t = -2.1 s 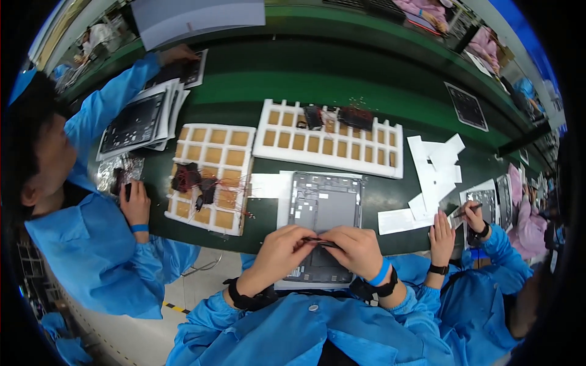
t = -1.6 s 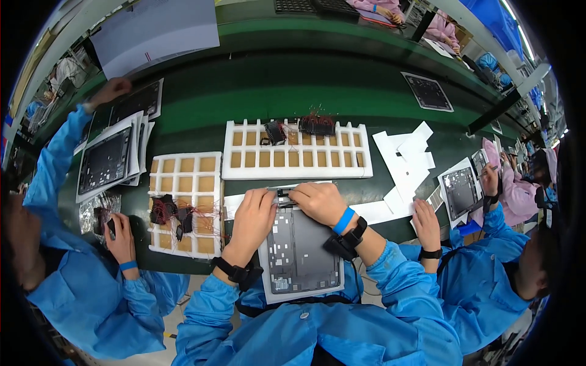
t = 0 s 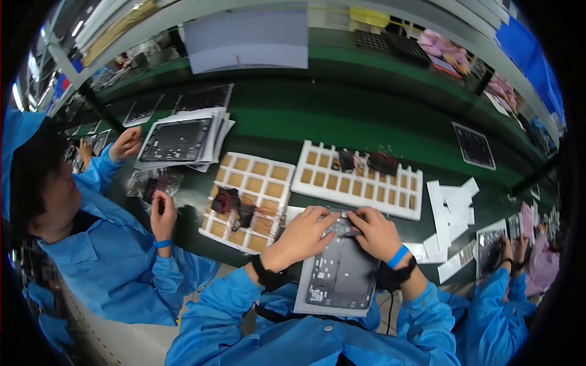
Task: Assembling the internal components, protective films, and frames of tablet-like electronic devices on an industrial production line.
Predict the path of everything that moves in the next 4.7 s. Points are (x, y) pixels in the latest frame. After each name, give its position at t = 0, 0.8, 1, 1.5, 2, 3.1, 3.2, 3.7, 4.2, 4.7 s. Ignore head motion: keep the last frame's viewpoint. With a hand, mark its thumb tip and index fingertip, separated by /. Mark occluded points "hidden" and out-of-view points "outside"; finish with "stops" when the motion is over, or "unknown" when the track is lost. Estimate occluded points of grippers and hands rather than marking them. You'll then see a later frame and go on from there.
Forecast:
black tweezers: (351, 233) (392, 266) (391, 275) (369, 275) (380, 229) (363, 238) (363, 238) (362, 240) (379, 302) (393, 308)
small black wired speaker: hidden (212, 186) (235, 190) (358, 255) (363, 215) (358, 214) (360, 214) (360, 217) hidden hidden
left hand: (328, 232)/(334, 213) (210, 189)/(211, 185) (245, 209)/(244, 203) (352, 258)/(353, 253) (348, 223)/(347, 217) (347, 228)/(355, 217) (348, 228)/(357, 215) (347, 232)/(357, 217) (335, 217)/(336, 206) (338, 213)/(327, 212)
right hand: (358, 233)/(352, 215) (386, 262)/(384, 259) (377, 266)/(379, 256) (369, 265)/(370, 257) (382, 224)/(386, 222) (365, 229)/(369, 218) (366, 228)/(370, 216) (365, 233)/(368, 221) (374, 295)/(374, 298) (373, 306)/(368, 305)

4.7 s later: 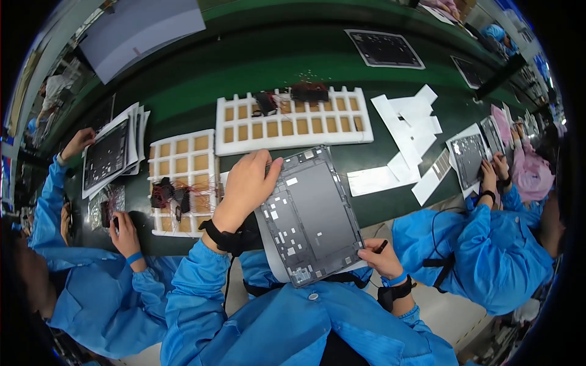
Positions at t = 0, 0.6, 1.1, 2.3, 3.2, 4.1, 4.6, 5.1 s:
gray tablet housing on foam sheet: (309, 216) (271, 157) (223, 58) (177, 76) stops
gray tablet housing on foam sheet: (469, 71) (469, 71) (469, 71) (469, 71) (469, 71) (405, 61) (375, 36) (354, 59)
black tweezers: (380, 247) (398, 217) (419, 238) hidden (363, 63) hidden hidden hidden
left hand: (277, 163)/(265, 165) (212, 110)/(217, 118) (180, 75)/(185, 77) (246, 259)/(245, 256) (274, 239)/(275, 233) (285, 211)/(278, 198) (280, 210)/(273, 196) (270, 206)/(276, 197)
right hand: (357, 251)/(352, 251) (409, 197)/(382, 198) (415, 225)/(407, 232) (331, 61)/(330, 61) (372, 67)/(375, 61) (384, 68)/(385, 70) (389, 49)/(387, 41) (435, 104)/(425, 83)

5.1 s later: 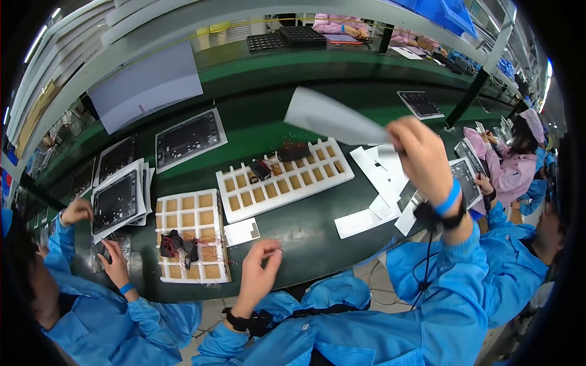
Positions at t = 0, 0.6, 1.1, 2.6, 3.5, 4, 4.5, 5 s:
gray tablet housing on foam sheet: (337, 119) (299, 255) (308, 262) (303, 255) stops
black tweezers: hidden (362, 271) (349, 265) (313, 234) (292, 230) (291, 235) (340, 238) (324, 245)
small black wired speaker: hidden hidden hidden (285, 236) (280, 215) (274, 217) hidden hidden
small black wired speaker: hidden hidden hidden hidden hidden hidden (193, 247) (187, 236)
left hand: (275, 250)/(279, 243) (272, 270)/(278, 251) (276, 261)/(281, 266) (278, 235)/(279, 230) (274, 232)/(273, 216) (273, 237)/(275, 218) (189, 244)/(193, 235) (198, 235)/(195, 228)
right hand: (403, 147)/(393, 132) (342, 273)/(348, 264) (335, 262)/(346, 273) (307, 238)/(303, 217) (297, 218)/(295, 216) (299, 228)/(284, 214) (331, 231)/(327, 226) (317, 241)/(306, 232)

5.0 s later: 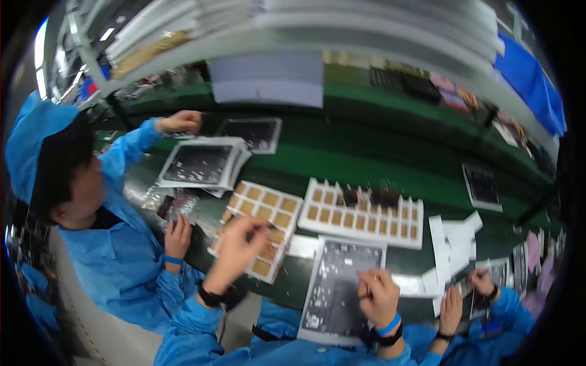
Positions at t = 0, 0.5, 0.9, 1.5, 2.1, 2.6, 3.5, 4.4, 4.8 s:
black tweezers: (367, 293) (355, 271) (366, 261) (365, 284) (365, 275) (366, 268) (426, 243) (413, 245) (409, 246)
small black wired speaker: (259, 229) (337, 262) (352, 251) (352, 269) (364, 250) (365, 250) hidden hidden hidden
left hand: (269, 233)/(269, 226) (335, 270)/(335, 253) (283, 248)/(284, 239) (350, 263)/(350, 260) (348, 267)/(361, 250) (346, 263)/(360, 248) (311, 232)/(314, 243) (291, 224)/(295, 229) (289, 223)/(295, 229)
right hand: (363, 286)/(360, 275) (341, 269)/(343, 262) (350, 257)/(351, 250) (369, 279)/(366, 269) (376, 260)/(375, 254) (366, 260)/(370, 251) (424, 223)/(404, 246) unknown

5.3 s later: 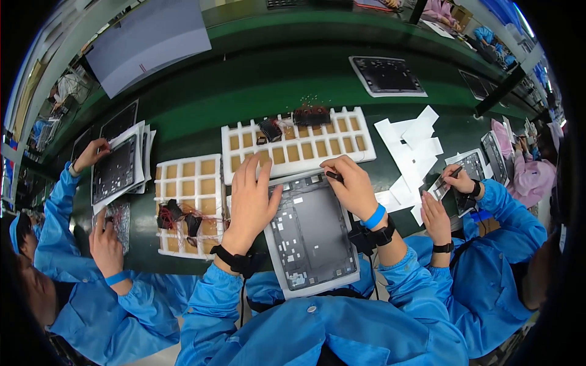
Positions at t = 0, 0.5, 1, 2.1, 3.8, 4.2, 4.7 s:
gray tablet housing on foam sheet: (311, 233) (311, 233) (311, 233) (315, 248) (207, 94) stops
black tweezers: (334, 176) (338, 173) (372, 258) (380, 271) hidden hidden hidden
left hand: (278, 188)/(267, 162) (280, 194)/(269, 162) (272, 282)/(274, 276) (283, 253)/(289, 239) (277, 243)/(275, 243) (285, 240)/(277, 243) (290, 240)/(281, 244)
right hand: (329, 177)/(325, 166) (344, 175)/(334, 165) (361, 260)/(364, 258) (363, 279)/(358, 271) (339, 89)/(342, 86) (335, 102)/(326, 88) (343, 86)/(338, 80)

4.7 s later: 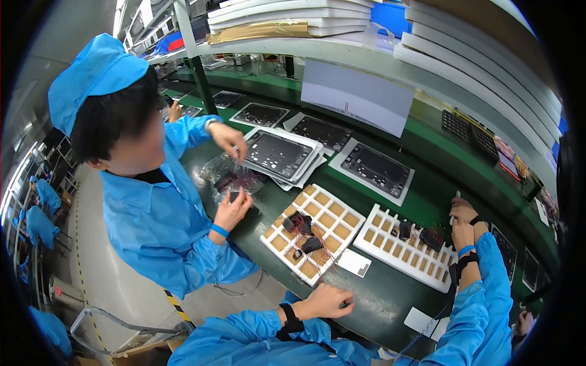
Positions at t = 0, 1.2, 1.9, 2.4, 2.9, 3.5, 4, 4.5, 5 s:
gray tablet housing on foam sheet: (504, 252) (504, 252) (493, 242) (494, 240) (511, 209) (370, 312) (367, 314) (365, 309) (364, 307)
black tweezers: hidden (404, 304) hidden hidden hidden hidden (388, 352) (381, 350) (394, 358)
left hand: (354, 305)/(344, 303) (342, 297)/(335, 299) (347, 299)/(339, 301) (350, 300)/(340, 301) (355, 299)/(347, 299) (360, 299)/(367, 287) (345, 309)/(353, 293) (365, 256)/(366, 249) (398, 214)/(395, 211)
right hand: (454, 226)/(454, 219) (405, 301)/(408, 300) (474, 246)/(480, 246) (483, 244)/(487, 243) (531, 232)/(534, 225) (397, 360)/(401, 358) (381, 345)/(384, 344) (370, 346)/(368, 347) (388, 352)/(391, 349)

